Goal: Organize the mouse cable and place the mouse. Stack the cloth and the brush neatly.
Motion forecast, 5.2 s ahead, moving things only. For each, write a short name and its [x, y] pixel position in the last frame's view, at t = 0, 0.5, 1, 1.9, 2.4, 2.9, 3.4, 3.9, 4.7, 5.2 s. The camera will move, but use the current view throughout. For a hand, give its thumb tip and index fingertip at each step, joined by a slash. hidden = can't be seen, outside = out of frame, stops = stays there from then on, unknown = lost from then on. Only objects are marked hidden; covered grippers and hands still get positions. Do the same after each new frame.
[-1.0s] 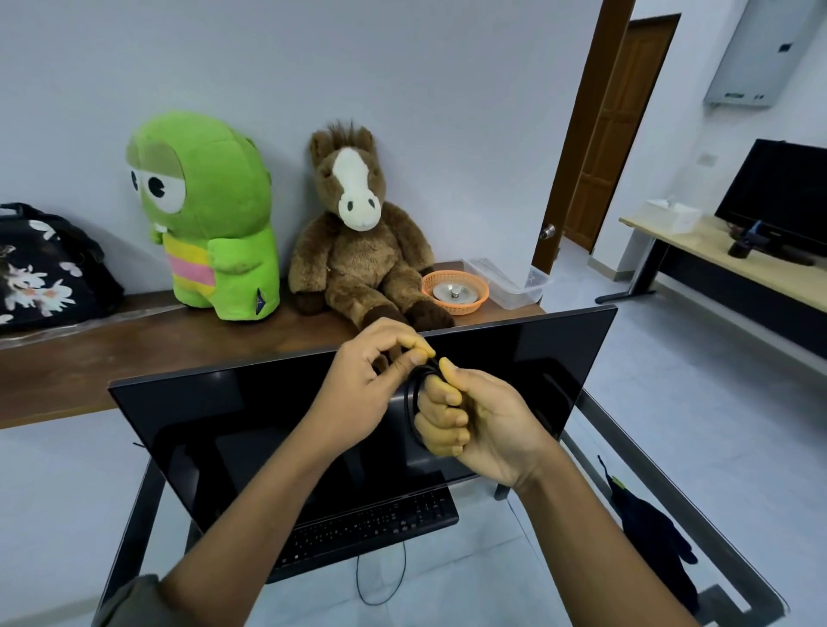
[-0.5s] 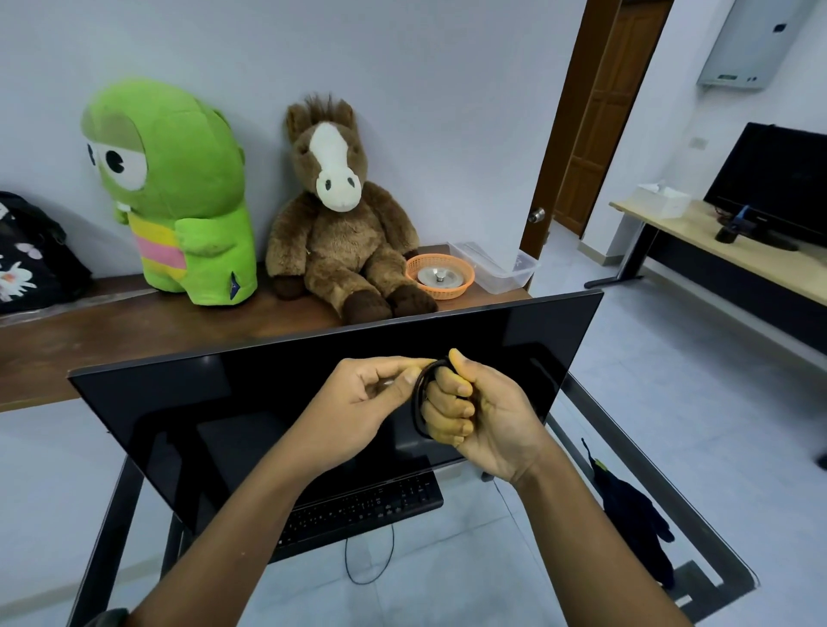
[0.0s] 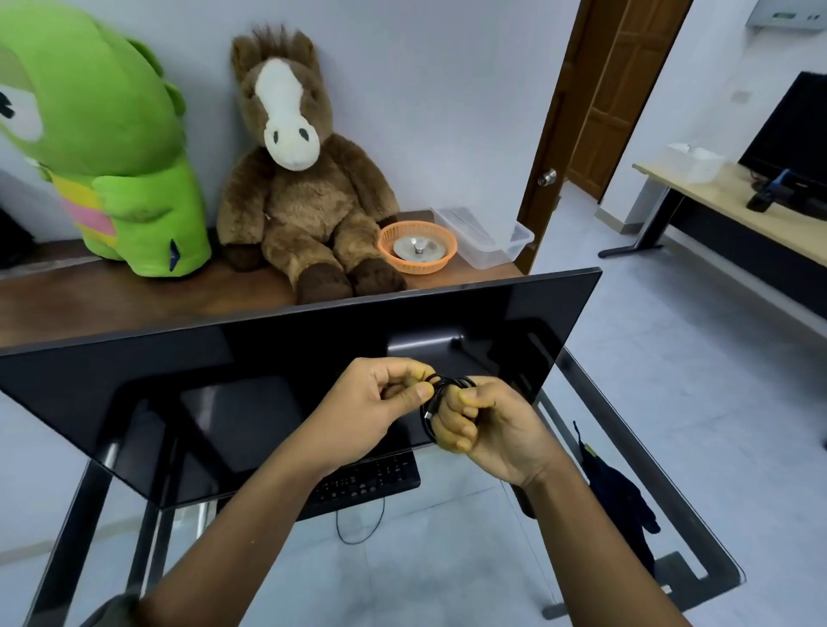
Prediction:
coiled black mouse cable: [441, 403] [499, 400] [493, 471] [444, 449] [437, 449] stops
black computer mouse: [523, 500] [523, 500] [503, 477] [476, 447] stops
dark blue cloth: [620, 504] [620, 504] [620, 504] [620, 504] [620, 504] [617, 496] [637, 503] [656, 435] [595, 472] [585, 477]
small wooden-handled brush: hidden [574, 555] [574, 555] [574, 555] [574, 555] [574, 555] [574, 555] [574, 555] [574, 555] [601, 566]
left hand: [433, 390]/[444, 388] [507, 393]/[499, 399] [481, 462]/[475, 473] [433, 451]/[438, 454] [501, 468]/[491, 468] [595, 506]/[613, 479] [620, 499]/[618, 481] [656, 431]/[655, 415] [567, 480]/[566, 472] [565, 501]/[561, 471]
right hand: [455, 397]/[475, 410] [507, 396]/[491, 408] [509, 464]/[504, 460] [495, 463]/[493, 450] [589, 482]/[584, 469] [617, 531]/[626, 508] [647, 499]/[639, 489] [726, 435]/[714, 423] [602, 526]/[612, 524] [606, 554]/[601, 551]

